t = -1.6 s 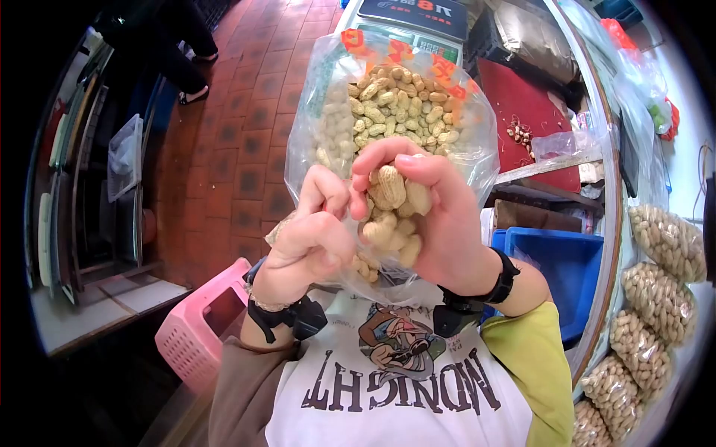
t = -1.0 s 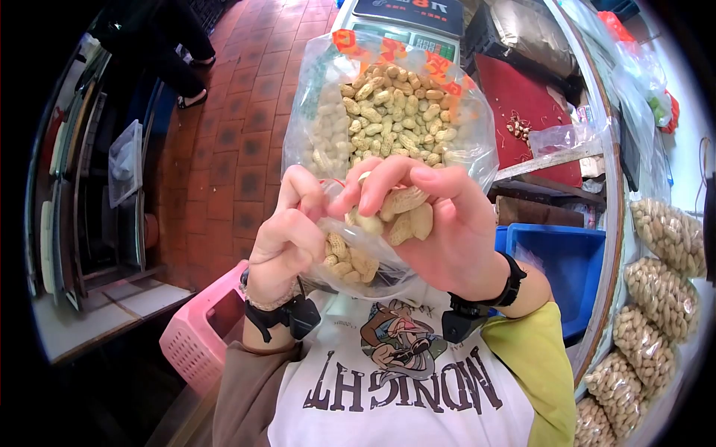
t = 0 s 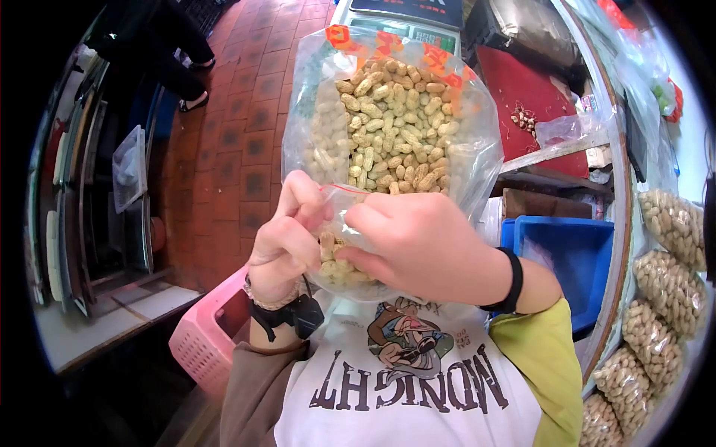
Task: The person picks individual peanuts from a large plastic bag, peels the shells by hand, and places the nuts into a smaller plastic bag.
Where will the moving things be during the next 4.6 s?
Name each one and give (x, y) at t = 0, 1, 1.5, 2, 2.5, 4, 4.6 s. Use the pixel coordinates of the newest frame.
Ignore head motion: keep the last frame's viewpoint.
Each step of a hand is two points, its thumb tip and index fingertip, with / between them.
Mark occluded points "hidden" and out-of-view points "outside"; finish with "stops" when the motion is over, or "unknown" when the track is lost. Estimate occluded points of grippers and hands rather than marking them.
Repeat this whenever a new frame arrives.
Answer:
small clear zip bag: (347, 248) (351, 275) (389, 252) (384, 260) (379, 257) (374, 246) (370, 249)
single peanut in shell: hidden hidden (412, 202) (381, 205) (373, 201) (358, 181) (361, 173)
left hand: (291, 265)/(313, 264) (315, 308)/(314, 305) (351, 253)/(343, 260) (373, 203)/(386, 200) (366, 199)/(386, 191) (345, 162)/(366, 183) (354, 164)/(375, 177)
right hand: (357, 250)/(365, 230) (336, 259)/(334, 256) (423, 217)/(414, 186) (401, 214)/(389, 198) (381, 207)/(382, 179) (386, 197)/(386, 179) (377, 187)/(374, 176)

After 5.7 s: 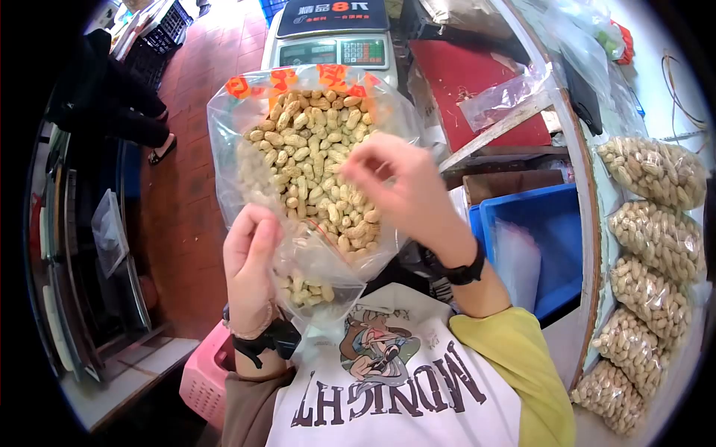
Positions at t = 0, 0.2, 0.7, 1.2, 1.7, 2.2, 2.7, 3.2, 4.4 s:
small clear zip bag: (313, 285) (295, 294) (296, 299) (302, 293) (322, 292) (321, 288) (311, 291) (310, 285) (307, 282)
left hand: (269, 217)/(274, 230) (218, 265)/(235, 289) (255, 330)/(265, 319) (270, 316)/(274, 317) (301, 310)/(303, 315) (286, 297)/(290, 294) (282, 294)/(280, 297) (287, 301)/(278, 308) (281, 300)/(276, 302)
right hand: (359, 162)/(359, 160) (360, 156)/(348, 159) (362, 197)/(357, 173) (372, 161)/(376, 154) (453, 142)/(447, 140) (463, 106)/(460, 98) (314, 160)/(300, 117) (325, 160)/(290, 93) (328, 220)/(296, 177)

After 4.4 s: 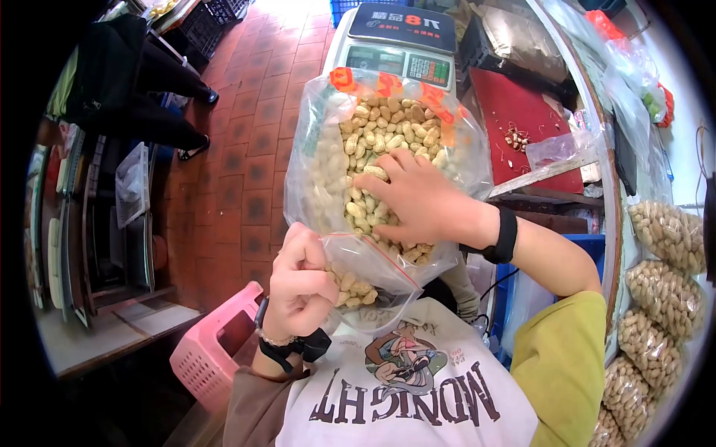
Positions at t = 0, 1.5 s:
handful of peanuts: (386, 196) (400, 194)
right hand: (383, 226)/(362, 179) (393, 148)/(369, 171)

